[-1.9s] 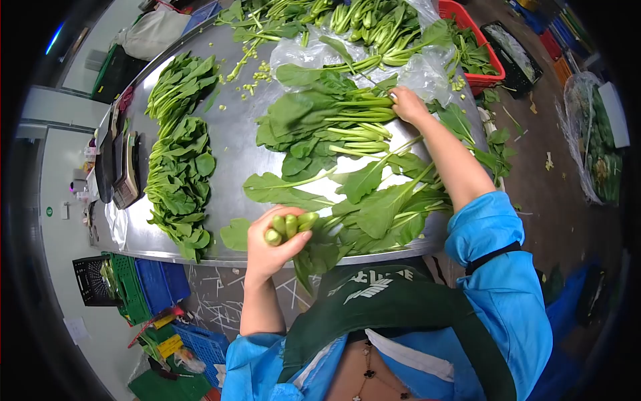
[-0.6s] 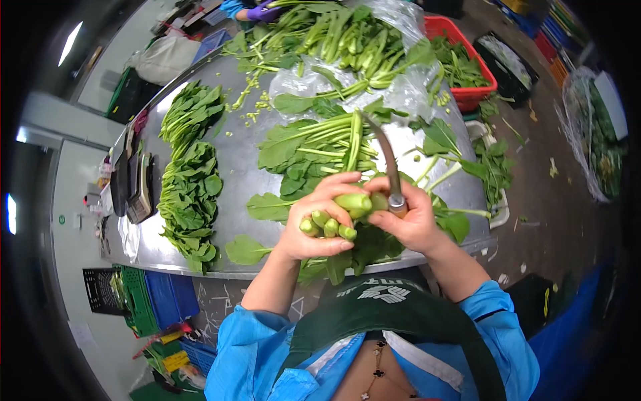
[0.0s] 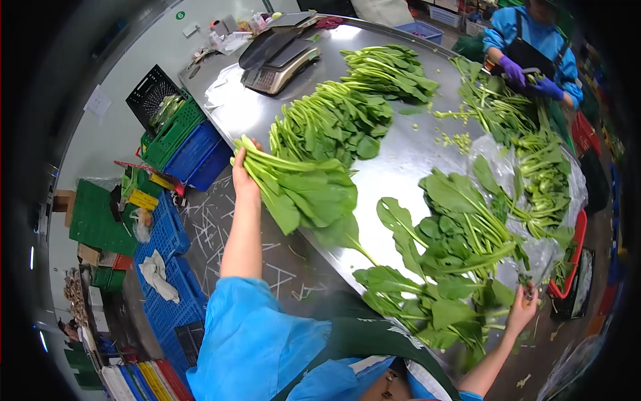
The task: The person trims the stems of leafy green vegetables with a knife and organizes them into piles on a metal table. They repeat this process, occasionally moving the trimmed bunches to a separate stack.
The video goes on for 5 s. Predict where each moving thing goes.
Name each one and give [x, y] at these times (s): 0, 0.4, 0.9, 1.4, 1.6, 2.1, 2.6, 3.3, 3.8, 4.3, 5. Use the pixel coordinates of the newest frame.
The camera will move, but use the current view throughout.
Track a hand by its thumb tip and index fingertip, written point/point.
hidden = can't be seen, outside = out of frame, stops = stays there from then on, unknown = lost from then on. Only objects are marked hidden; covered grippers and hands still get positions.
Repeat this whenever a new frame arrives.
curved knife with wooden handle: [531, 281] [400, 224] [369, 225] stops
bunch of leafy greens: [301, 188] [289, 170] [288, 169] [309, 149] [313, 142] [291, 159] [291, 159] hidden hidden hidden hidden
pile of trimmed leafy greens: [333, 125] [333, 125] [333, 125] [325, 126] [329, 119] [312, 125] stops
green stalk with two leaves: hidden hidden hidden hidden hidden hidden [293, 144] [258, 183] [286, 159] [393, 224] hidden
left hand: [241, 149]/[247, 141] [272, 153]/[259, 144] [273, 141]/[261, 145] [295, 124]/[278, 139] [297, 119]/[283, 133] [264, 154]/[267, 150] [268, 156]/[271, 150] [250, 185]/[249, 185] [242, 161]/[247, 162] [309, 192]/[316, 174] [256, 163]/[253, 160]
right hand: [522, 288]/[531, 282] [399, 229]/[407, 222] [377, 133]/[389, 126] [346, 93]/[357, 93] [349, 88]/[359, 83] [313, 148]/[313, 145] [306, 178]/[308, 174] [274, 155]/[269, 163] [319, 148]/[322, 143] [413, 190]/[421, 185] [278, 158]/[285, 166]

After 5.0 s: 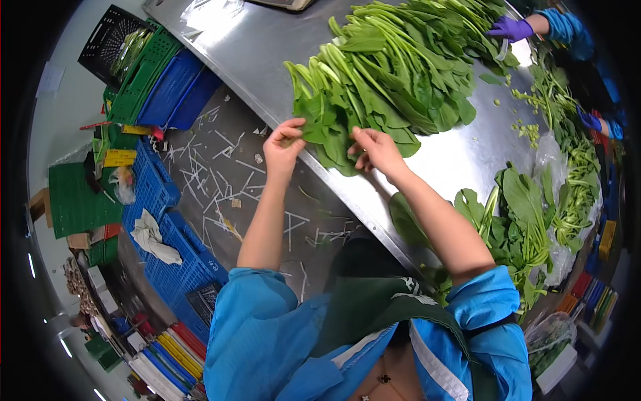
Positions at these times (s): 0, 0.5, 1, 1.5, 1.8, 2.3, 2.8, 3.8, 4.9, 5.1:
curved knife with wooden handle: [455, 233] [455, 233] [455, 233] [455, 233] [455, 233] [455, 233] [455, 233] [455, 233] [474, 304] [520, 319]
leafy green stalk: hidden [336, 118] [361, 91] [392, 26] [406, 29] [561, 216] [580, 181] hidden hidden hidden
long green leaf: hidden hidden hidden hidden hidden [429, 125] [430, 174] [425, 237] stops
bunch of leafy greens: hidden hidden hidden hidden hidden hidden hidden hidden [495, 223] [518, 264]
left hand: [306, 139]/[300, 132] [304, 111]/[304, 104] [330, 100]/[330, 84] [364, 63]/[360, 53] [404, 104]/[394, 82] [510, 214]/[515, 211] [382, 177]/[389, 172] [314, 98]/[301, 102] [508, 191]/[504, 187] [534, 245]/[534, 235]
right hand: [350, 135]/[352, 141] [353, 139]/[349, 134] [370, 111]/[361, 112] [356, 109]/[366, 75] [399, 112]/[401, 89] [570, 224]/[567, 208] [542, 203]/[538, 190] [475, 244]/[478, 239] [476, 309]/[486, 307] [506, 332]/[513, 326]

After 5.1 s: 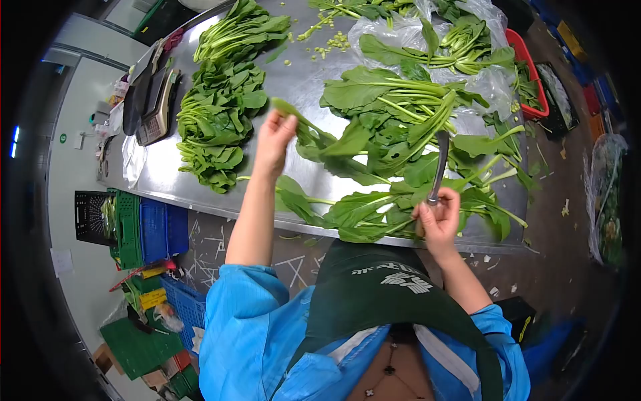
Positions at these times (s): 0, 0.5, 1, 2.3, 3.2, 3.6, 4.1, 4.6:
curved knife with wooden handle: [439, 175] [465, 196] [438, 202] [500, 188] [465, 105] [445, 87] [490, 100] [535, 179]
bunch of leafy greens: [320, 140] [404, 212] [375, 226] [467, 194] [410, 151] [377, 160] [419, 123] [474, 202]
left hand: [293, 116]/[295, 109] [435, 197]/[434, 195] [378, 226]/[385, 194] [476, 208]/[472, 186] [414, 135]/[405, 118] [393, 155]/[381, 136] [438, 126]/[451, 105] [499, 200]/[497, 175]
right hand: [420, 206]/[433, 192] [455, 214]/[466, 204] [418, 207]/[415, 206] [491, 210]/[497, 202] [452, 117]/[458, 106] [440, 97]/[437, 86] [454, 132]/[460, 119] [518, 203]/[520, 192]

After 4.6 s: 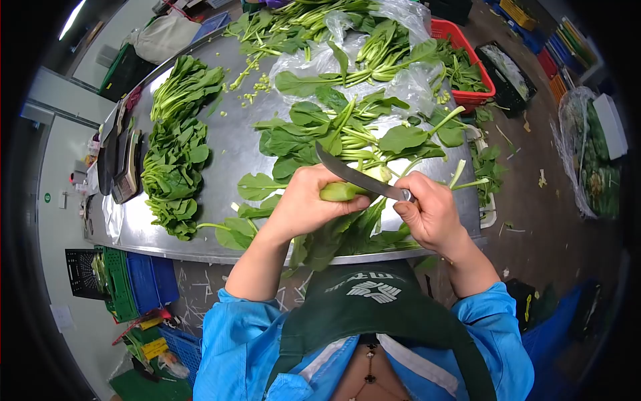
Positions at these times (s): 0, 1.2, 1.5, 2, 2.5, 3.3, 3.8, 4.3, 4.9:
curved knife with wooden handle: [366, 180] [461, 130] [375, 176] [406, 142] [347, 201] [408, 166] [433, 119] [387, 199] [368, 194]
bunch of leafy greens: [339, 216] [226, 200] [255, 215] [330, 233] [321, 242] [303, 249] [292, 209] [226, 164] [318, 236]
left hand: [367, 207]/[366, 183] [221, 177]/[210, 162] [259, 192]/[253, 181] [350, 248]/[348, 225] [340, 248]/[339, 229] [316, 255]/[324, 237] [308, 178]/[303, 150] [134, 197]/[131, 181] [339, 238]/[336, 213]
right hand: [389, 205]/[400, 192] [437, 130]/[450, 117] [363, 184]/[373, 173] [348, 203]/[360, 178] [368, 227]/[383, 208] [398, 209]/[397, 192] [407, 160]/[410, 150] [372, 206]/[386, 194] [375, 223]/[385, 209]

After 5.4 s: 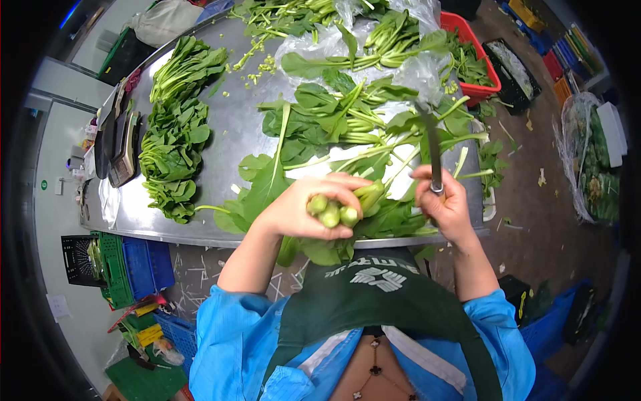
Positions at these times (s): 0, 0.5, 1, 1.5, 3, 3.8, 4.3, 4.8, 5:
curved knife with wooden handle: [435, 155] [467, 122] [323, 138] [272, 160] [240, 192] [345, 207] [466, 176] [436, 171] [373, 148]
bunch of leafy greens: [335, 221] [293, 202] [166, 214] [182, 214] [165, 218] hidden hidden hidden hidden
heap of loose green leaves: [396, 195] [396, 195] [396, 195] [396, 195] [396, 195] [384, 194] [427, 185] [430, 173] [430, 173]
small bunch of leafy greens: hidden hidden hidden hidden hidden hidden hidden [360, 125] [336, 166]
left hand: [347, 232]/[356, 210] [273, 196]/[264, 163] [120, 227]/[120, 216] [148, 212]/[146, 218] [181, 229]/[179, 232] [297, 215]/[284, 185] [372, 102]/[368, 93] [378, 131]/[377, 118] [371, 159]/[370, 150]
right hand: [415, 195]/[413, 178] [448, 123]/[458, 112] [323, 168]/[325, 156] [271, 180]/[274, 169] [241, 210]/[243, 200] [338, 211]/[348, 207] [457, 183]/[465, 181] [428, 171]/[432, 169] [387, 172]/[397, 166]

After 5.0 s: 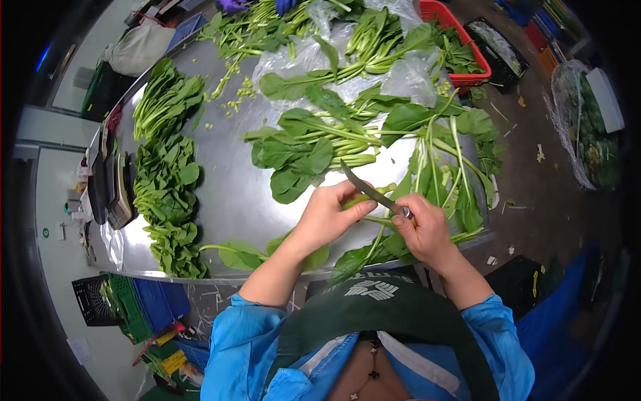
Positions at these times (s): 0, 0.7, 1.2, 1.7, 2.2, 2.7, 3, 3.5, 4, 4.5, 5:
curved knife with wooden handle: [373, 192] [377, 138] [384, 187] [345, 217] [379, 158] [385, 214] [373, 220] [393, 194] [368, 138] [360, 166] [340, 223]
small bunch of leafy greens: [335, 216] [293, 231] [316, 227] [323, 237] [292, 223] [299, 227] [312, 247] [320, 242] [282, 229] [277, 223] [322, 245]
left hand: [371, 204]/[369, 192] [322, 215]/[323, 211] [347, 223]/[343, 207] [350, 234]/[345, 223] [271, 192]/[280, 187] [333, 232]/[342, 210] [341, 246]/[340, 224] [324, 256]/[328, 230] [272, 255]/[275, 227] [294, 219]/[289, 200] [334, 246]/[330, 225]
right hand: [390, 219]/[400, 208] [369, 146]/[375, 135] [365, 219]/[377, 200] [364, 241]/[374, 230] [373, 164]/[377, 154] [361, 224]/[365, 212] [378, 245]/[385, 227] [387, 219]/[389, 217] [365, 150]/[370, 136] [346, 207]/[353, 189] [361, 250]/[371, 235]

